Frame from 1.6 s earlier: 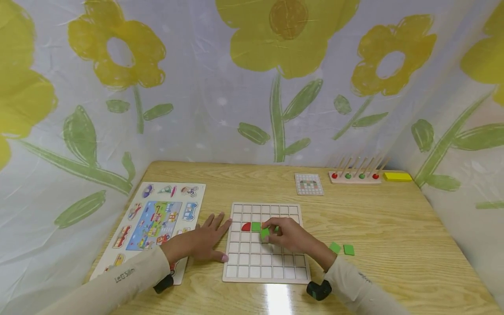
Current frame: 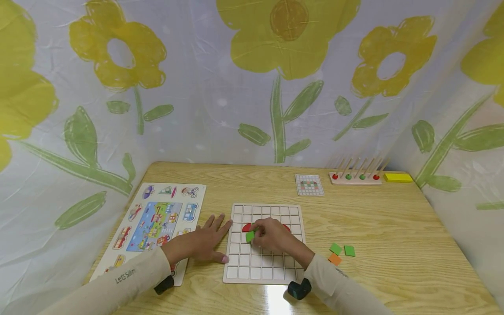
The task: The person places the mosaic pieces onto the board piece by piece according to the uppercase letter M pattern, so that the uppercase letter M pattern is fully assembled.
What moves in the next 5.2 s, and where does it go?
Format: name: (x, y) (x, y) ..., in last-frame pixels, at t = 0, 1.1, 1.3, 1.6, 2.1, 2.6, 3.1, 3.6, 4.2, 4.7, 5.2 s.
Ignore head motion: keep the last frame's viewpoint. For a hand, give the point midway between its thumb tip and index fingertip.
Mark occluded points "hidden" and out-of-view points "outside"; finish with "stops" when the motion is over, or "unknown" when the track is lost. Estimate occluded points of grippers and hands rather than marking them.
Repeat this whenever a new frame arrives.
right hand: (246, 236) (241, 237) (241, 237) (242, 237) (250, 233) (275, 234) (303, 245) (318, 258) (319, 267) stops

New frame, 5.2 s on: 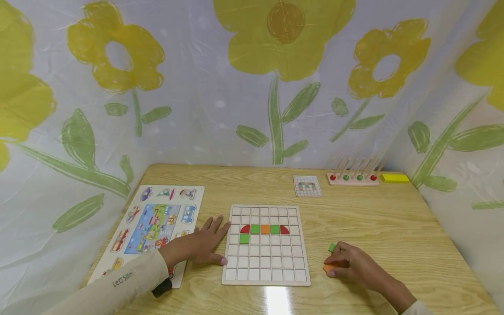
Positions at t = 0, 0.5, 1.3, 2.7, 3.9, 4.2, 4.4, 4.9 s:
orange square mosaic tile: (329, 268) (327, 265) (328, 266) (317, 260) (290, 252) (286, 251) (283, 250) (280, 248)
right hand: (319, 267) (316, 265) (316, 267) (304, 260) (282, 250) (277, 248) (276, 247) (271, 245)

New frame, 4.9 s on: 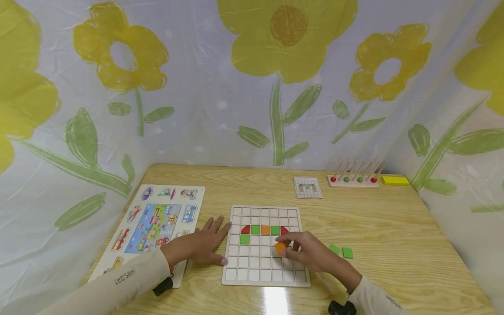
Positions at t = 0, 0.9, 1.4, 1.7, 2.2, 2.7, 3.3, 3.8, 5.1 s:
orange square mosaic tile: (280, 249) (272, 242) (266, 240) (262, 240) (255, 246) (249, 248) (245, 249) stops
right hand: (272, 246) (264, 240) (259, 239) (255, 238) (250, 244) (244, 246) (240, 248) stops

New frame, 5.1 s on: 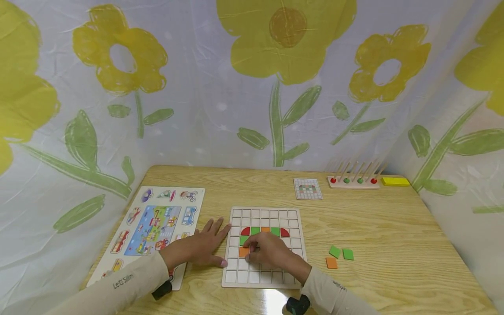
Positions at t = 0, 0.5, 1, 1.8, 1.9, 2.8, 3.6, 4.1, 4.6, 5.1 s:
right hand: (238, 252) (245, 248) (268, 240) (303, 238) (307, 238) (335, 240) (336, 251) (336, 252) (335, 249) (330, 248)

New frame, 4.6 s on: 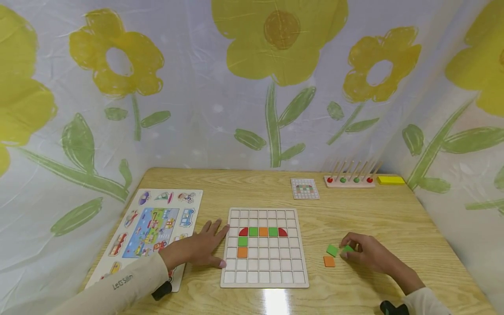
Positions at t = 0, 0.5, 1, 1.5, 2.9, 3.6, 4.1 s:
green square mosaic tile: (348, 249) (342, 248) (328, 244) (319, 243) (295, 243) (286, 244) (280, 244)
right hand: (332, 247) (327, 247) (317, 242) (309, 240) (287, 242) (278, 242) (274, 241)

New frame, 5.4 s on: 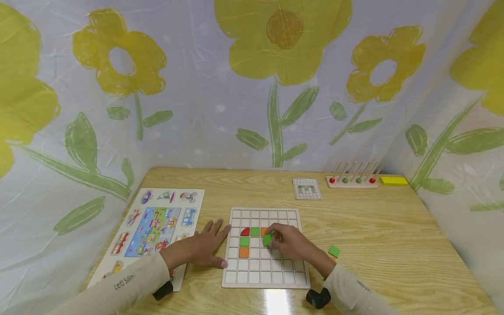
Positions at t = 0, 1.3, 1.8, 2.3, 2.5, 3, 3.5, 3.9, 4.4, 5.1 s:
right hand: (261, 238) (259, 241) (260, 242) (260, 242) (260, 242) (271, 238) (292, 235) (306, 236) (319, 242) (321, 247)

